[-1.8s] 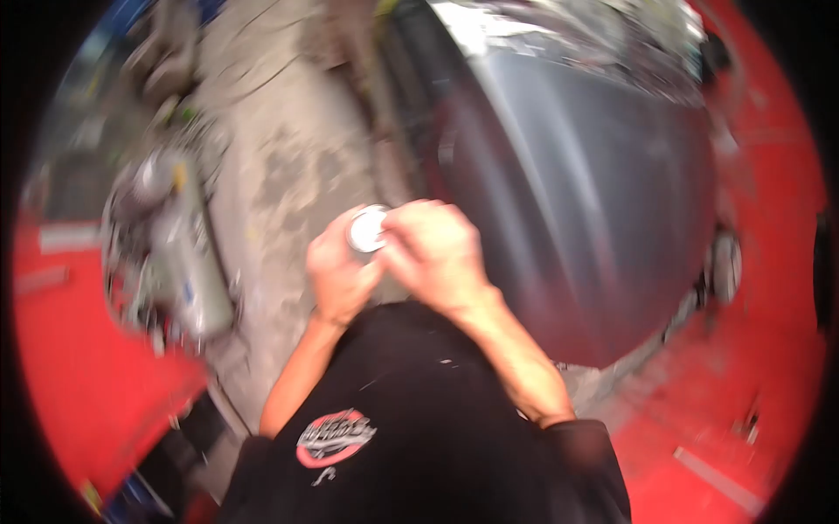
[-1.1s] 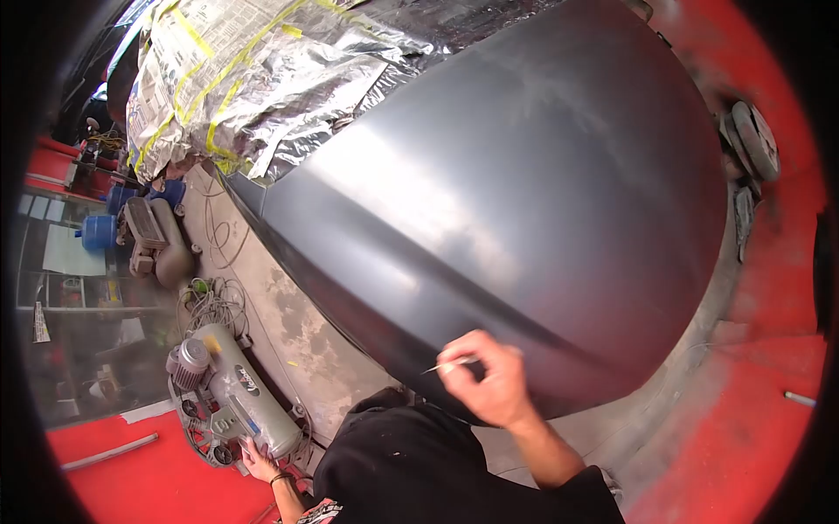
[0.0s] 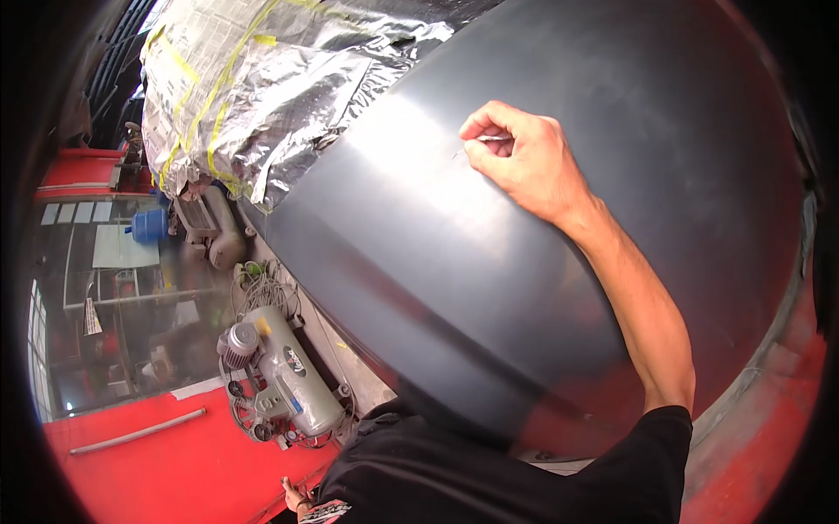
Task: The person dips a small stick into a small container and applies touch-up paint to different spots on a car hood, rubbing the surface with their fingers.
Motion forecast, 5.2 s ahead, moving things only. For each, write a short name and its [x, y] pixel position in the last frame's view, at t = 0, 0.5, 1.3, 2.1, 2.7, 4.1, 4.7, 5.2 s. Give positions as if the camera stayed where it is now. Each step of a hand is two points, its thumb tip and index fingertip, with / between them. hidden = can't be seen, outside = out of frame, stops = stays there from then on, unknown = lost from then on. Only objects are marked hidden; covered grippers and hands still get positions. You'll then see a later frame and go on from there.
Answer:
small round paint container: [287, 487] [294, 494] [295, 494] [299, 497] [300, 497] [289, 487] [283, 476] [278, 451]
thin touch-up stick: [473, 141] [463, 144] [459, 147] [461, 146] [462, 148] [530, 339] [534, 350] [302, 408]
left hand: [283, 476]/[288, 482] [288, 482]/[298, 493] [289, 483]/[299, 493] [293, 486]/[302, 494] [294, 486]/[303, 494] [283, 476]/[288, 481] [278, 466]/[281, 470] [283, 442]/[273, 444]
right hand: [474, 147]/[473, 136] [461, 150]/[462, 136] [462, 150]/[460, 137] [463, 149]/[463, 139] [463, 149]/[464, 139] [533, 340]/[535, 334] [536, 351]/[540, 346] [304, 408]/[295, 401]

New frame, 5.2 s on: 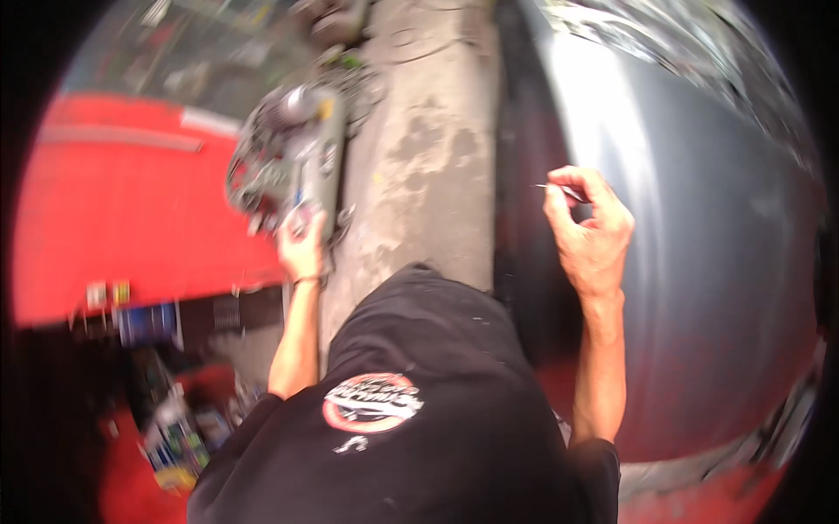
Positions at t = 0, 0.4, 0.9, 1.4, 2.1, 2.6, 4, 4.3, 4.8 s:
small round paint container: [300, 223] [335, 201] [349, 198] [318, 220] [290, 243] [256, 277] [263, 267] [265, 266] [270, 269]
thin touch-up stick: [553, 187] [337, 176] [340, 178] [501, 189] [719, 246] [733, 218] [711, 207] stops
left hand: [318, 216]/[299, 211] [351, 206]/[324, 186] [363, 206]/[336, 180] [362, 214]/[348, 196] [296, 231]/[288, 236] [261, 259]/[254, 266] [268, 252]/[259, 252] [269, 251]/[262, 252] [276, 252]/[269, 258]
right hand: [555, 189]/[559, 174] [344, 182]/[337, 173] [345, 184]/[339, 176] [326, 205]/[327, 193] [718, 247]/[725, 244] [733, 223]/[736, 216] [710, 213]/[712, 203] stops

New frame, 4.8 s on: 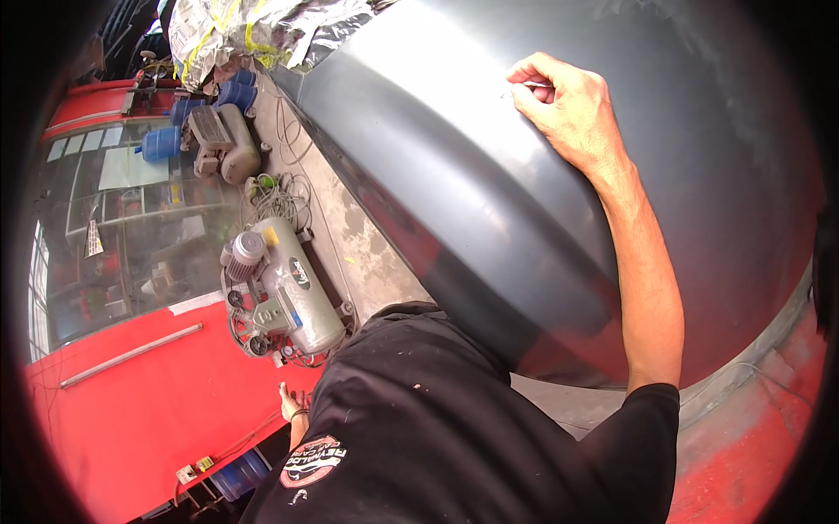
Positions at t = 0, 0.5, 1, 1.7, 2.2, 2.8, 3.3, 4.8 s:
small round paint container: [285, 393] [285, 396] [262, 372] [273, 369] [282, 377] [286, 371] [290, 375] [362, 401]
thin touch-up stick: [518, 85] [531, 82] [595, 168] [519, 145] [485, 130] [485, 130] [486, 130] hidden
left hand: [279, 380]/[281, 385] [279, 384]/[282, 389] [258, 358]/[265, 363] [268, 359]/[274, 363] [280, 369]/[285, 375] [283, 361]/[289, 366] [287, 364]/[292, 367] [372, 402]/[355, 393]
right hand: [518, 92]/[518, 78] [536, 86]/[534, 72] [593, 176]/[595, 159] [514, 153]/[515, 134] [486, 135]/[485, 117] [483, 136]/[483, 119] [485, 136]/[484, 117] [577, 449]/[579, 448]

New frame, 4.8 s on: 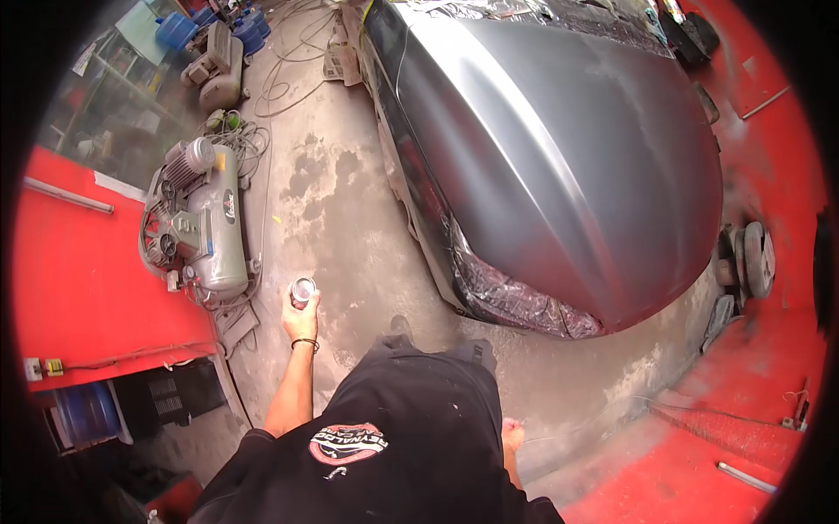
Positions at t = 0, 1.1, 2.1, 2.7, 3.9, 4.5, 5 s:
small round paint container: [303, 291] [376, 408] [449, 388] [502, 388] [615, 366] [660, 350] [678, 357]
thin touch-up stick: hidden hidden [582, 399] [564, 416] [614, 396] [648, 375] [669, 361]
left hand: [317, 291]/[295, 283] [393, 404]/[364, 402] [466, 390]/[438, 380] [515, 392]/[495, 376] [622, 374]/[612, 352] [666, 355]/[656, 340] [682, 362]/[674, 350]
right hand: [504, 422]/[506, 422] [571, 419]/[574, 415] [581, 399]/[582, 394] [563, 416]/[565, 412] [614, 397]/[615, 393] [649, 380]/[649, 376] [669, 362]/[669, 358]

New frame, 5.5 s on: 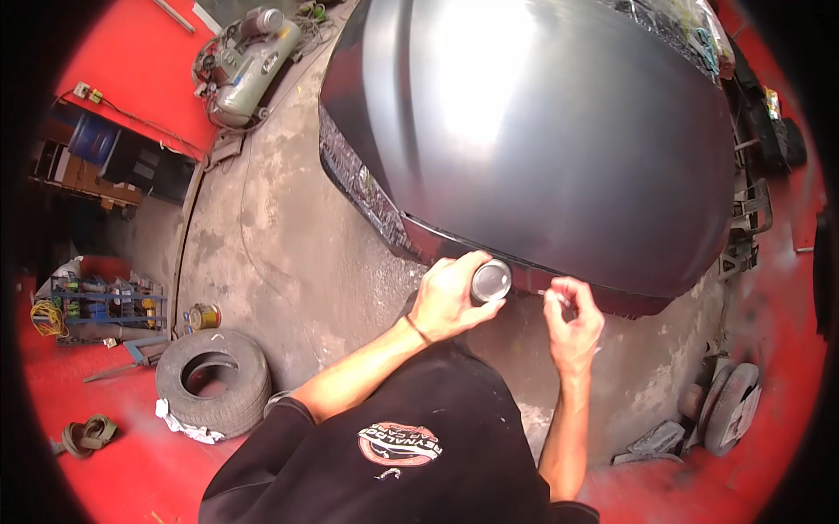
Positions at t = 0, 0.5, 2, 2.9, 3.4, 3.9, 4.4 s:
small round paint container: [490, 282] [495, 267] [317, 280] [265, 337] stops
thin touch-up stick: [552, 293] [520, 261] [576, 96] [541, 50] stops
left hand: [500, 302]/[490, 260] [503, 285]/[492, 245] [332, 285]/[308, 271] [273, 322]/[259, 333] stops
right hand: [552, 294]/[559, 282] [522, 264]/[526, 250] [575, 93]/[582, 91] [540, 48]/[546, 45] stops

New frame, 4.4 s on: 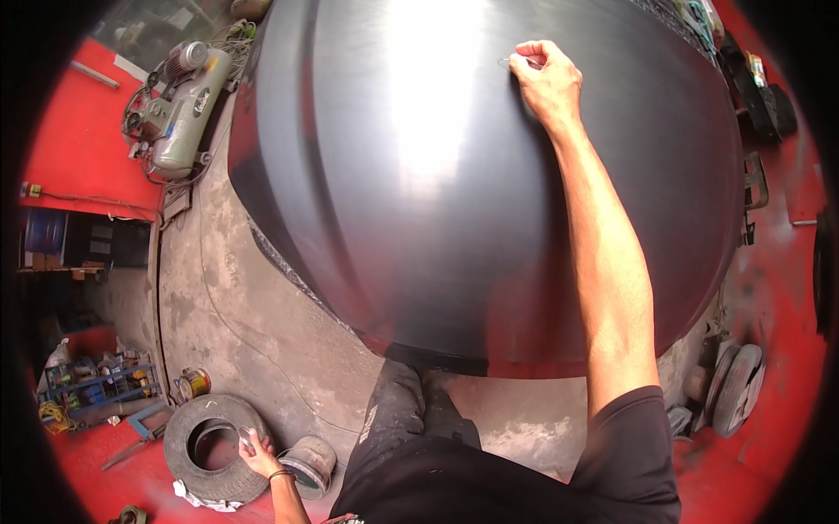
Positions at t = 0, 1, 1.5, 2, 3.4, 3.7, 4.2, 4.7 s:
small round paint container: [246, 441] [231, 423] [245, 420] [270, 427] [334, 462] [345, 464] [348, 469] [350, 457]
thin touch-up stick: [514, 59] [551, 341] [539, 364] [531, 338] [626, 302] [623, 302] [620, 303] [573, 351]
left hand: [250, 431]/[241, 436] [237, 414]/[224, 416] [251, 411]/[238, 414] [276, 416]/[262, 420] [342, 449]/[321, 460] [354, 452]/[330, 462] [358, 456]/[336, 464] [362, 449]/[336, 452]
right hand: [512, 59]/[520, 52] [552, 341]/[557, 338] [536, 364]/[544, 360] [526, 340]/[535, 331] [624, 301]/[631, 292] [621, 304]/[627, 295] [619, 305]/[623, 296] [576, 352]/[574, 342]

